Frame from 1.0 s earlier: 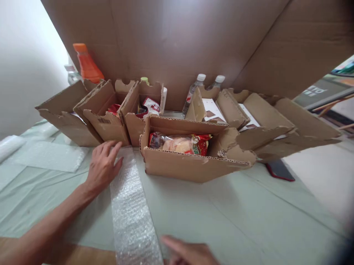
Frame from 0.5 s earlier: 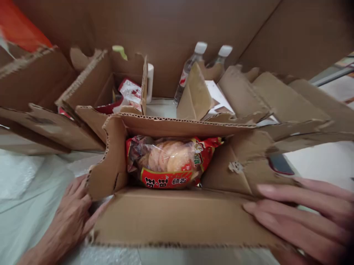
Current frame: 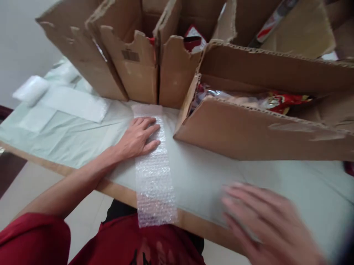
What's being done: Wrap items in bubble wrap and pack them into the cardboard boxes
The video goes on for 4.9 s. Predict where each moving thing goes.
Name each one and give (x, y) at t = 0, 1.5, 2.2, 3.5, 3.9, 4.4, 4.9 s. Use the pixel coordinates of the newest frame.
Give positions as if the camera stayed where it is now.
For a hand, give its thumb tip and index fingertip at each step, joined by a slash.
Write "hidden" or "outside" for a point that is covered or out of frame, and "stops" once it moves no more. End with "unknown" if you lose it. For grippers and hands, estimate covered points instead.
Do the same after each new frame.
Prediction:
long bubble wrap strip: (154, 168) (147, 156) (135, 154) (141, 151) (144, 159) (144, 169) (145, 168)
left hand: (158, 140)/(159, 127) (148, 134)/(154, 121) (119, 182)/(126, 162) (128, 167)/(132, 154) (131, 172)/(135, 161) (133, 178)/(138, 163) (128, 180)/(122, 154)

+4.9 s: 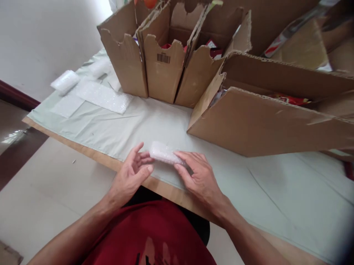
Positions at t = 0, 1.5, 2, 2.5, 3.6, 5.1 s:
cardboard box with rice cracker bag: (268, 107) (268, 107) (268, 107) (177, 124) (283, 149) (269, 66)
long bubble wrap strip: (166, 154) (277, 139) (304, 132) (228, 140) (271, 172) hidden
right hand: (176, 162)/(170, 155) (282, 126)/(288, 129) (340, 156)/(338, 144) (239, 163)/(242, 140) (273, 188)/(269, 181) (247, 153)/(238, 150)

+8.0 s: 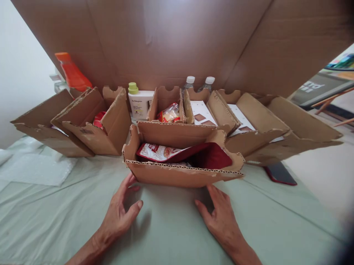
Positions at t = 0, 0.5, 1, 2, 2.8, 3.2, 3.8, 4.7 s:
cardboard box with maroon and white pouch: (180, 158) (156, 170) stops
short bubble wrap sheet: (39, 169) (39, 169) (39, 169) (60, 246) (119, 194) (117, 195) (113, 208) (100, 230)
left hand: (138, 198)/(132, 173) (137, 211)/(127, 175) outside/(64, 247) (39, 250)/(65, 222) (85, 235)/(85, 204) (93, 218)/(94, 196) (92, 227)/(97, 212) (90, 247)/(89, 214)

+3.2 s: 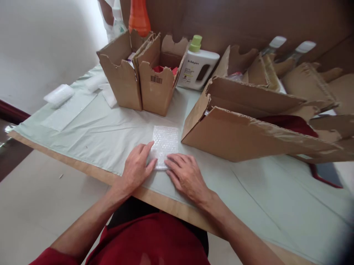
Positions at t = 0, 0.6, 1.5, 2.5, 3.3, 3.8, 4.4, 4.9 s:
cardboard box with maroon and white pouch: (257, 127) (257, 127) (257, 127) (262, 130) (257, 128) (253, 128) (228, 169) (247, 155)
short bubble wrap sheet: (165, 149) (163, 157) (157, 168) outside (240, 138) (253, 134) (222, 174) (238, 162)
left hand: (152, 158)/(153, 143) (152, 163)/(154, 155) (158, 173)/(150, 154) (220, 137)/(241, 140) (217, 135)/(233, 137) (201, 141)/(199, 101) (175, 162)/(168, 157) (192, 167)/(177, 138)
right hand: (170, 169)/(166, 165) (170, 173)/(166, 166) (173, 175)/(168, 170) outside (259, 136)/(257, 142) outside (258, 189)/(246, 180) (278, 183)/(267, 168)

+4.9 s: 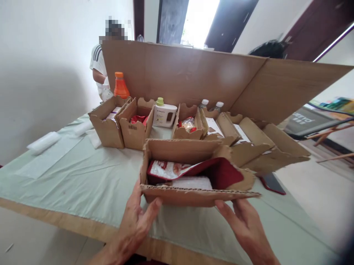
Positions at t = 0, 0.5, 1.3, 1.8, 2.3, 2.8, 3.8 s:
cardboard box with maroon and white pouch: (191, 177) (144, 157) (154, 151) (162, 134) (165, 129) (162, 121) (162, 121)
barcoded cardboard box with red packets: (137, 124) (137, 124) (137, 124) (137, 124) (137, 124) (137, 124) (174, 183)
short bubble wrap sheet: (191, 183) (155, 158) (164, 150) (169, 131) (171, 123) hidden hidden
left hand: (157, 192)/(148, 169) (153, 229)/(130, 194) (169, 222)/(147, 182) (167, 177)/(165, 154) (164, 180)/(166, 162) (150, 214)/(159, 198) (128, 200)/(121, 179)
right hand: (215, 195)/(211, 185) (170, 149)/(172, 138) (174, 144)/(170, 136) (176, 151)/(171, 150) (176, 151)/(171, 152) (145, 136)/(145, 122) (212, 199)/(213, 176)

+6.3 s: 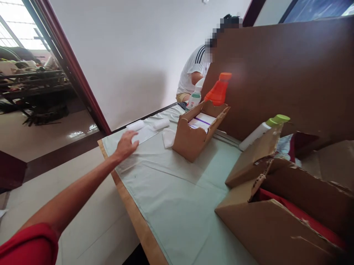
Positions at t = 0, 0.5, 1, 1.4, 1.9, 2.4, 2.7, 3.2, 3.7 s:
barcoded cardboard box with red packets: (293, 217) (293, 217) (293, 217) (293, 217) (293, 217) (293, 217) (293, 217) outside outside
curled bubble wrap strip: (136, 127) (140, 125) (195, 226) (191, 221) outside (183, 241) (203, 260) stops
left hand: (138, 142)/(140, 135) (136, 132)/(136, 126) (164, 201)/(169, 182) (163, 182)/(163, 176) (163, 177)/(166, 175) (203, 178)/(214, 174) (216, 221)/(229, 196) (250, 264)/(259, 218) (242, 264)/(254, 223)

